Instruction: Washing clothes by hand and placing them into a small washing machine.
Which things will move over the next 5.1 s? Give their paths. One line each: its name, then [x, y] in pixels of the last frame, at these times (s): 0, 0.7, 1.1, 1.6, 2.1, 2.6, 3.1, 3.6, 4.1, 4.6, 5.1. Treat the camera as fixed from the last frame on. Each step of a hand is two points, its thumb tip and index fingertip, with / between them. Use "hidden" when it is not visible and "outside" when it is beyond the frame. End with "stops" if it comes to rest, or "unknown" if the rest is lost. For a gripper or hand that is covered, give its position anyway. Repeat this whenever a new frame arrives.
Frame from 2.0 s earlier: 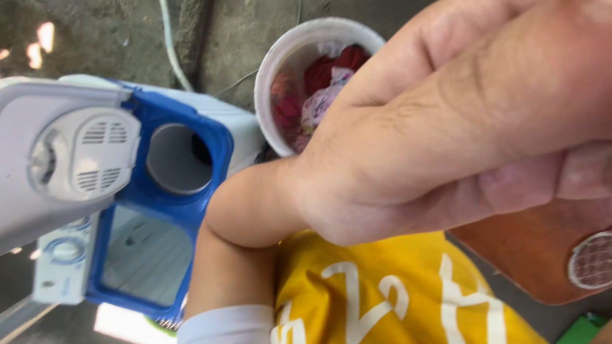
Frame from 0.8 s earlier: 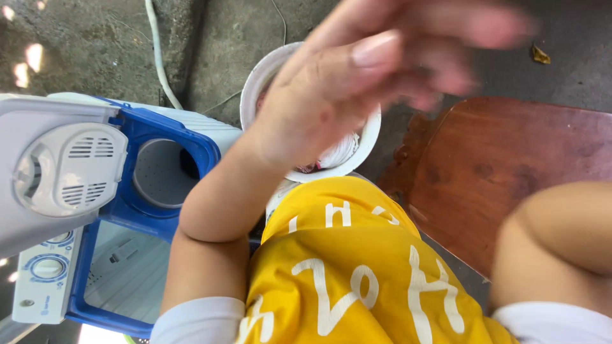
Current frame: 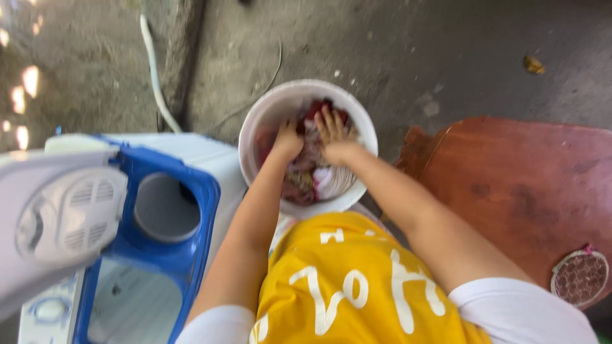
dark red garment: [320, 110] [309, 102] [295, 115] [274, 122] [304, 133] [326, 135] [323, 139] [237, 130] [196, 174] [202, 165] [206, 162]
left hand: [300, 129]/[298, 117] [302, 124]/[298, 113] [271, 121]/[277, 112] [250, 103]/[273, 105] [287, 115]/[287, 123] [346, 155]/[341, 154] [353, 170]/[352, 163] [210, 140]/[196, 120] [173, 189]/[159, 176] [182, 192]/[176, 181] [215, 166]/[214, 154]
right hand: [317, 143]/[318, 112] [319, 124]/[318, 89] [299, 100]/[307, 77] [272, 136]/[281, 114] [303, 111]/[297, 113] [291, 125]/[302, 122] [306, 125]/[318, 122] [250, 125]/[244, 115] [191, 177]/[195, 166] [216, 184]/[203, 165] [255, 145]/[251, 137]

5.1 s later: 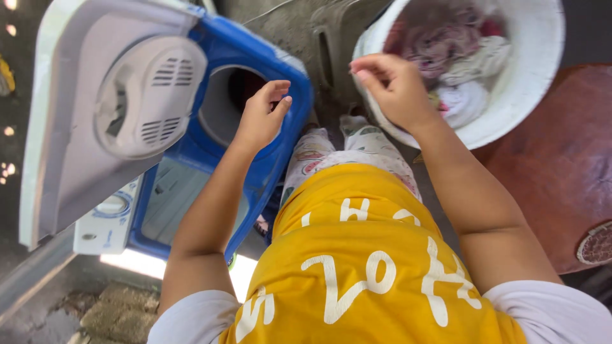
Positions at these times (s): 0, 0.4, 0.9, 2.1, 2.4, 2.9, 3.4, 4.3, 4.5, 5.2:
light pink printed garment: [442, 46] [444, 42] [444, 30] [417, 37] [425, 36] [436, 31] [431, 37] [422, 51] [437, 49] [435, 53]
left hand: [291, 99]/[289, 84] [411, 69]/[423, 40] [389, 54]/[393, 23] [380, 69]/[390, 45] [418, 40]/[421, 31] [400, 33]/[419, 24] [403, 29]/[413, 33] [423, 35]/[414, 43] [458, 43]/[451, 45] [455, 47]/[450, 41]
right hand: [360, 81]/[354, 70] [422, 69]/[436, 42] [443, 47]/[469, 3] [410, 71]/[413, 24] [417, 50]/[419, 3] [431, 43]/[445, 11] [438, 24]/outside [442, 17]/[430, 26] [427, 20]/[422, 36] [426, 10]/[417, 29]

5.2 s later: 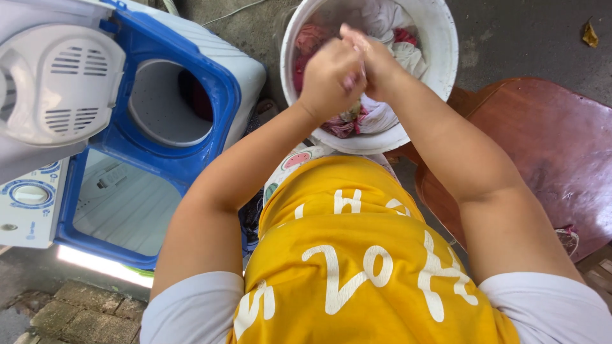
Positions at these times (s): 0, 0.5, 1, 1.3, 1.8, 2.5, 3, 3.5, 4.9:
light pink printed garment: [354, 76] [170, 90] [211, 106] stops
salmon pink garment: [310, 39] [310, 39] [310, 39] [310, 39] [328, 29] [362, 57] [357, 66] [367, 72] [182, 92]
left hand: [360, 74]/[353, 69] [182, 112]/[159, 84] [211, 121]/[196, 104] [252, 93]/[247, 75] [335, 75]/[335, 62] [335, 48]/[353, 48] [334, 31]/[353, 41] [381, 71]/[369, 68] [157, 111]/[176, 109]
right hand: [346, 34]/[339, 51] [173, 105]/[161, 56] [220, 95]/[216, 78] [361, 19]/[355, 22] [329, 33]/[336, 18] [390, 20]/[383, 20] [363, 46]/[361, 42] [363, 42]/[361, 61] [193, 102]/[196, 76]

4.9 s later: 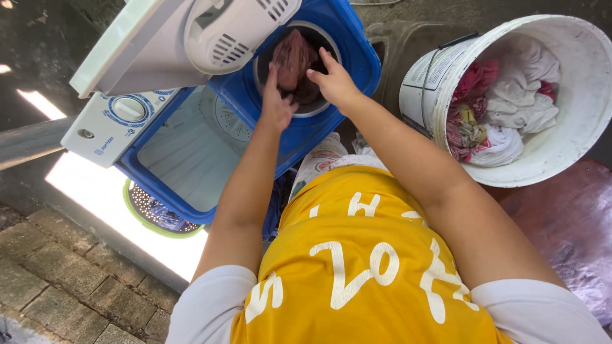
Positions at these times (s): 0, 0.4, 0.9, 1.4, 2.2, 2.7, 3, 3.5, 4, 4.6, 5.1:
salmon pink garment: [293, 61] [309, 54] stops
hot pink garment: [475, 79] [475, 79] [444, 76] [496, 88] [516, 93] [504, 93] [497, 104] [492, 89] [343, 53] [323, 79] [323, 79]
pink striped and yellow garment: [465, 132] [465, 132] [465, 132] [465, 132] [465, 132] [465, 132] [465, 132] [465, 132] [465, 132] [465, 132] [454, 140]
left hand: [272, 68]/[274, 73] [321, 63]/[320, 57] [451, 80]/[454, 71] [467, 65]/[469, 78] [485, 71]/[460, 60] [513, 85]/[496, 94] [516, 110]/[510, 107] [500, 82]/[486, 79] [323, 52]/[322, 45] [308, 67]/[299, 53] [435, 83]/[439, 72]
right hand: [309, 74]/[319, 52] [426, 57]/[416, 54] [414, 99]/[418, 88] [490, 86]/[484, 82] [527, 75]/[520, 78] [518, 77]/[494, 82] [489, 88]/[480, 95] [516, 66]/[495, 71] [359, 45]/[354, 29] [337, 88]/[333, 77] [456, 120]/[461, 106]

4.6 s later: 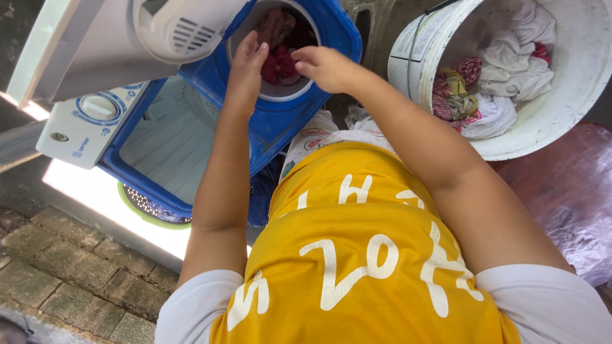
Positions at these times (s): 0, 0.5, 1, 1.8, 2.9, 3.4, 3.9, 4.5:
pink striped and yellow garment: [451, 96] [436, 104] [471, 73] [428, 45] [490, 28] [529, 34] [544, 40] [560, 61]
left hand: [264, 46]/[254, 31] [401, 46]/[405, 32] [461, 64]/[460, 40] [391, 68]/[406, 20] [423, 6]/[430, 23] [452, 5]/[451, 13] [478, 4]/[483, 15] [510, 83]/[518, 65]
right hand: [299, 65]/[294, 53] [435, 82]/[440, 65] [468, 37]/[459, 47] [408, 58]/[430, 14] [508, 29]/[496, 16] [512, 23]/[498, 17] [516, 23]/[497, 34] [483, 34]/[468, 36]

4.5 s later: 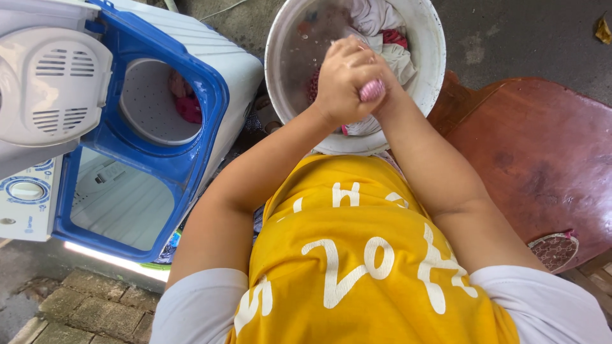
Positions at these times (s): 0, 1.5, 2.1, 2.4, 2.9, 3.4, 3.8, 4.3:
pink striped and yellow garment: [363, 84] [99, 123] [197, 83] [182, 88] stops
maroon and white speckled cloth: [315, 86] [315, 86] [315, 86] [315, 86] [331, 83] [311, 57] [324, 62] [310, 67]
left hand: [380, 91]/[378, 74] [157, 97]/[138, 88] [237, 86]/[242, 87] [229, 75]/[234, 71] [263, 73]/[267, 65] [322, 91]/[301, 49] [291, 60]/[292, 55] [297, 69]/[305, 69]
right hand: [357, 43]/[343, 49] [194, 72]/[202, 49] [218, 79]/[221, 71] [272, 25]/[266, 31] [332, 100]/[318, 81] [319, 48]/[312, 26] [335, 40]/[345, 33] [334, 81]/[331, 23]

